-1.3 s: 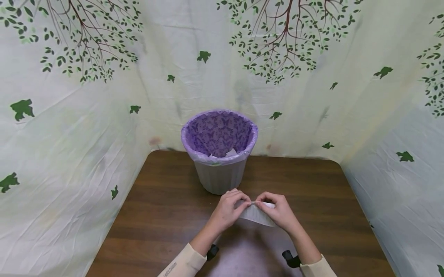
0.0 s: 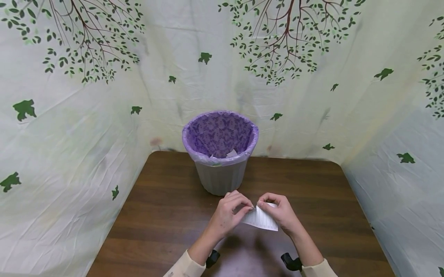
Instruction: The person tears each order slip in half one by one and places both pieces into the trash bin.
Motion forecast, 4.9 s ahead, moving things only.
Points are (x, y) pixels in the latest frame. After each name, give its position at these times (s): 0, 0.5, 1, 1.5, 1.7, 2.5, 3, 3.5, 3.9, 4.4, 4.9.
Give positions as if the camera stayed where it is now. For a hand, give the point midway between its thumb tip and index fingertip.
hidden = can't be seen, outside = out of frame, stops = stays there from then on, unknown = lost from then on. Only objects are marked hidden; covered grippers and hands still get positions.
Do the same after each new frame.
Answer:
white paper order slip half: (266, 219) (267, 218) (267, 216) (268, 217) (268, 216) (259, 191) (249, 171) (242, 151) (236, 146) (233, 142) (231, 141)
white paper order slip half: (249, 218) (253, 217) (255, 221) (257, 225) (256, 220) (228, 184) (224, 165) (219, 150) (216, 144) (213, 139) (214, 147)
left hand: (247, 208) (250, 211) (253, 216) (253, 216) (248, 212) (224, 177) (219, 156) (214, 139) (208, 132) (206, 129) (208, 133)
right hand: (252, 204) (253, 204) (254, 205) (254, 204) (254, 203) (248, 178) (238, 159) (231, 140) (227, 134) (225, 129) (223, 129)

